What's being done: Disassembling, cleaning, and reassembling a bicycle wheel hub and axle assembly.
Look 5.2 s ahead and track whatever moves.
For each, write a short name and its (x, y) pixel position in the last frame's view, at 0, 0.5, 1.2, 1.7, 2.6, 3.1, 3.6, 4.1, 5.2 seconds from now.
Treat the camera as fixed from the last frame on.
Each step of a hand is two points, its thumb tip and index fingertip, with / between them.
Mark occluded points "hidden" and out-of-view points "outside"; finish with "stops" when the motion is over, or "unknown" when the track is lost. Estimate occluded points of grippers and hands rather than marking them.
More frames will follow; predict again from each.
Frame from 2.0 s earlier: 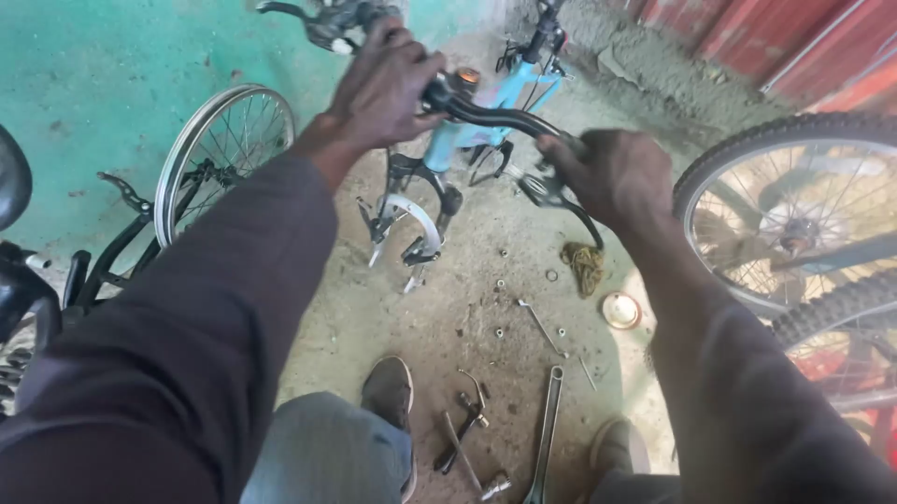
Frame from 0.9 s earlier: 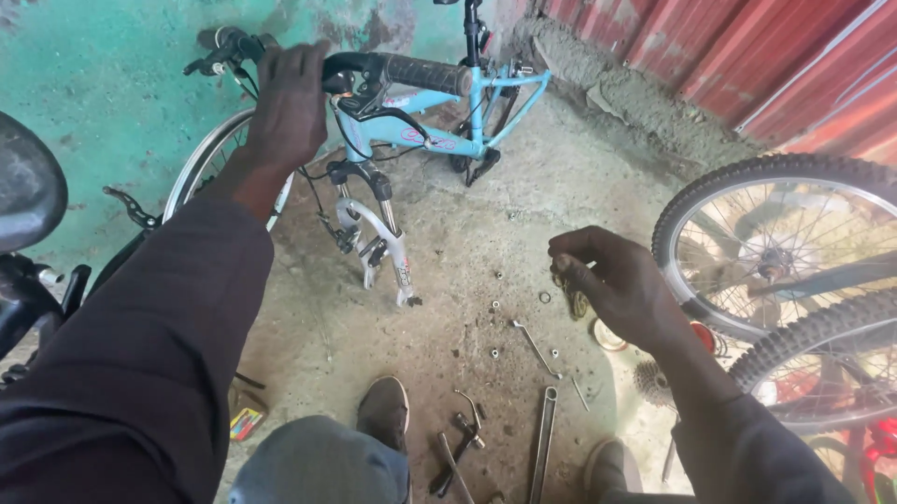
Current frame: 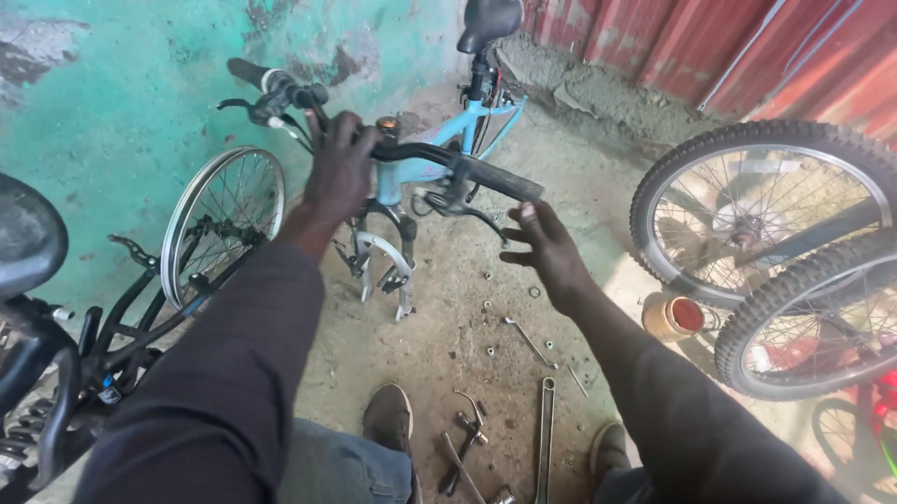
light blue bicycle frame: (421, 162) (344, 156) (353, 154) (343, 152) (361, 145) stops
left hand: (373, 159)/(377, 140) (238, 137)/(260, 105) (273, 144)/(265, 157) (203, 147)/(214, 151) (365, 175)/(360, 149) (494, 319)/(487, 296) (492, 393)/(497, 373) (487, 392)/(489, 377) (457, 419)/(449, 413)
right hand: (525, 199)/(523, 200) (292, 137)/(299, 112) (328, 207)/(325, 175) (429, 247)/(426, 248) (521, 280)/(516, 279) (641, 246)/(639, 243) (593, 348)/(606, 315) (589, 364)/(592, 332) (546, 310)/(554, 297)

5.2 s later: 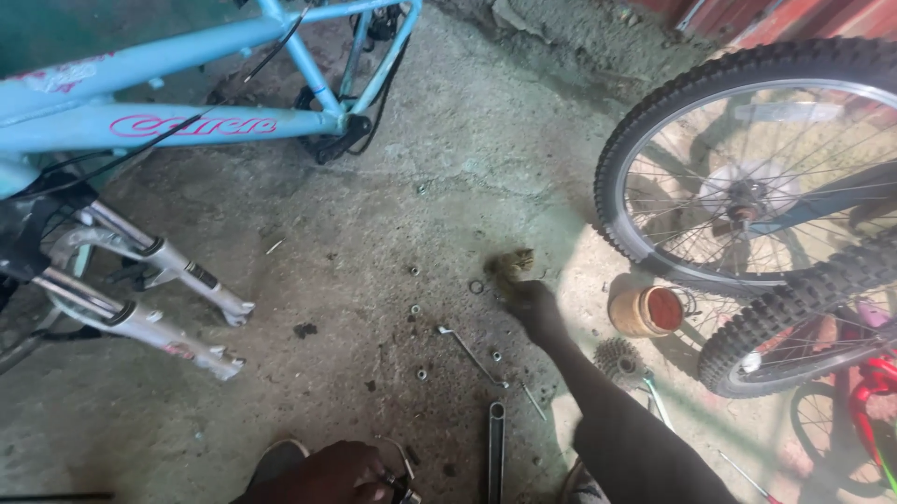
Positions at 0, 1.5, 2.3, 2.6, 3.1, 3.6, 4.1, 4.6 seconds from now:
knobby wheel with white spoke guard: (746, 199) (779, 212) (726, 169) (654, 123) (404, 234) (433, 248) (459, 246) (427, 226)
dirty yellow rag: (510, 269) (686, 424) stops
short thin metal rod: (534, 400) (534, 400) (534, 400) (534, 400) (534, 400) (534, 400) (534, 400) (526, 384)
left hand: (386, 487)/(378, 475) (394, 502)/(386, 493) (633, 198)/(634, 159) (582, 136)/(606, 72) (403, 190)/(359, 177) (449, 218)/(407, 186) (466, 232)/(428, 196) (411, 186)/(381, 152)
right hand: (509, 312)/(519, 292) (856, 94)/(872, 64) (724, 170)/(769, 84) (692, 139)/(769, 65) (533, 334)/(540, 320) (592, 370)/(620, 368) (525, 271)/(524, 252) (520, 385)/(528, 375)

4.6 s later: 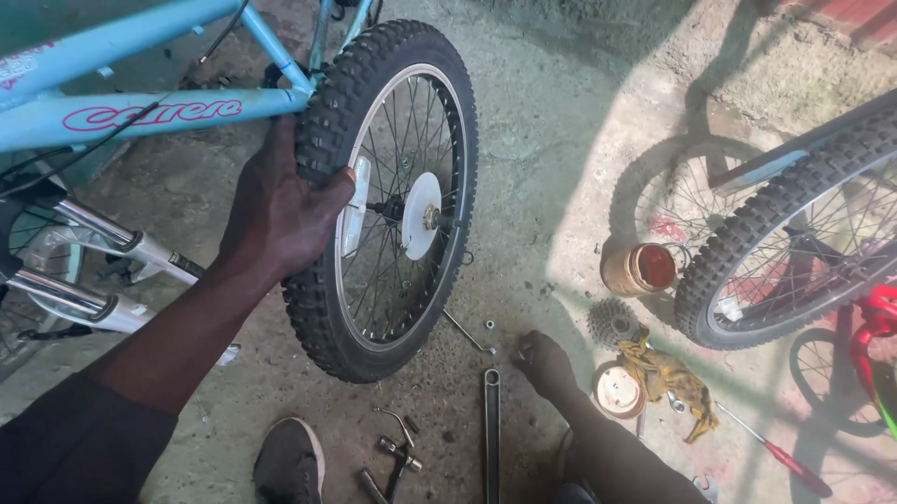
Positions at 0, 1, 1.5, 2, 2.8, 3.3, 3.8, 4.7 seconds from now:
knobby wheel with white spoke guard: (392, 210) (413, 221) (397, 229) (305, 182) (473, 240) (465, 232) (455, 234) (455, 225)
short thin metal rod: (520, 356) (486, 326) stops
left hand: (356, 172)/(324, 140) (393, 188)/(351, 155) (382, 192)/(344, 170) (316, 171)/(265, 125) (456, 225)/(431, 180) (455, 217)/(427, 173) (448, 212)/(413, 169) (433, 213)/(405, 172)
right hand: (515, 357)/(522, 347) (502, 420)/(485, 403) (431, 408)/(426, 400) (423, 392)/(423, 387) (617, 347)/(617, 344) (525, 416)/(519, 406) (441, 399)/(436, 393) (450, 389)/(450, 389)

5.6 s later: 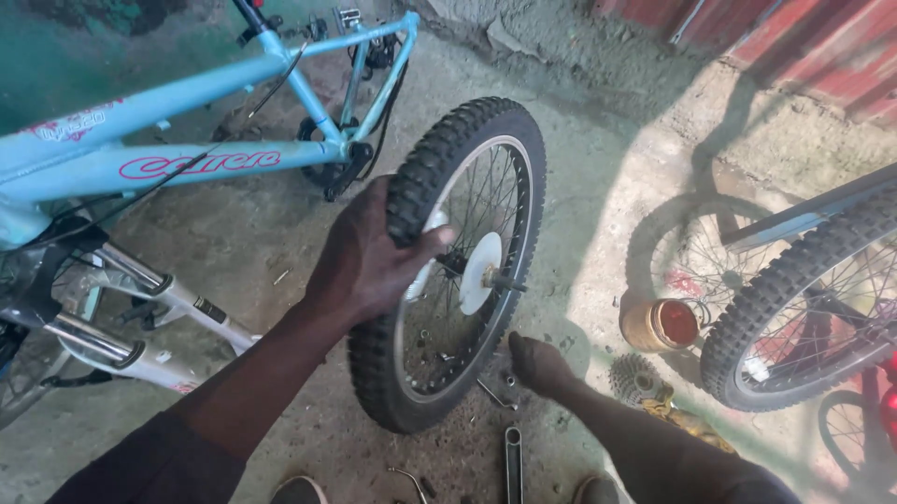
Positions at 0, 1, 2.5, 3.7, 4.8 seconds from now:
knobby wheel with white spoke guard: (455, 263) (480, 268) (490, 259) (495, 259) (497, 259)
left hand: (451, 234)/(412, 200) (490, 214)/(439, 182) (502, 199)/(475, 164) (508, 201)/(480, 174) (517, 199)/(487, 172)
right hand: (513, 348)/(518, 356) (542, 330)/(545, 331) (488, 339)/(483, 332) (492, 337)/(489, 339) (490, 330)/(486, 335)

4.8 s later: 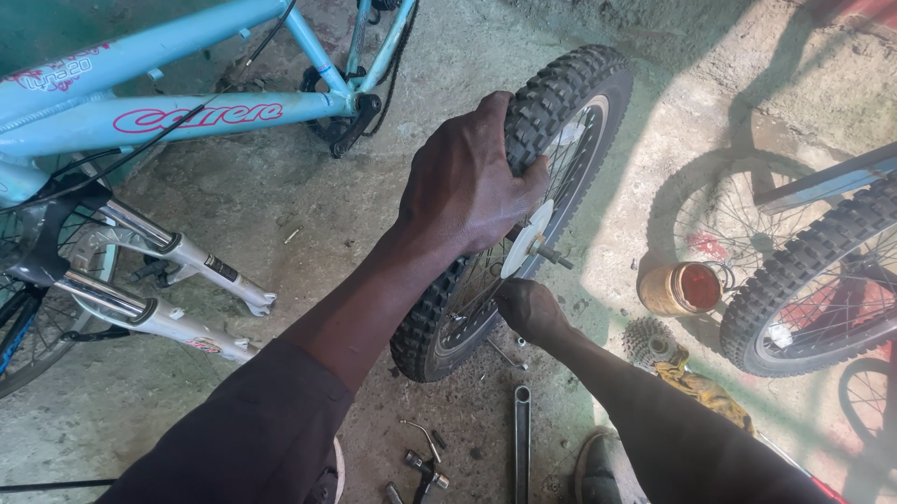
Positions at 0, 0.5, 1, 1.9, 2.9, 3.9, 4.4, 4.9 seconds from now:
knobby wheel with white spoke guard: (510, 224) (509, 226) (504, 226) (504, 223) (506, 224) (503, 224) (496, 227) (490, 227)
left hand: (535, 158)/(503, 127) (535, 160)/(499, 118) (531, 162)/(491, 113) (534, 157)/(495, 118) (535, 160)/(501, 121) (522, 159)/(495, 122) (541, 156)/(466, 112) (502, 150)/(451, 102)
right hand: (497, 297)/(492, 302) (501, 301)/(502, 310) (505, 296)/(503, 310) (498, 300)/(487, 296) (491, 297)/(483, 302) (492, 283)/(485, 283) (487, 290)/(486, 302) (476, 297)/(488, 300)

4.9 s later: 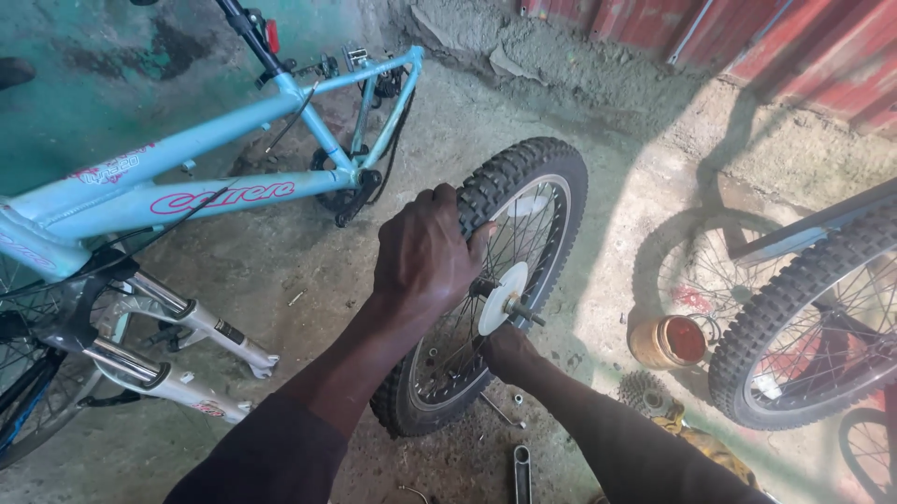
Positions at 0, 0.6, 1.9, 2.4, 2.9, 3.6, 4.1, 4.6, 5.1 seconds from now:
left hand: (489, 219)/(442, 184) (497, 226)/(450, 191) (503, 237)/(454, 226) (502, 239)/(455, 226) (504, 235)/(455, 224) (506, 235)/(455, 225) (518, 229)/(457, 222) (509, 224)/(458, 203) (498, 234)/(462, 231)

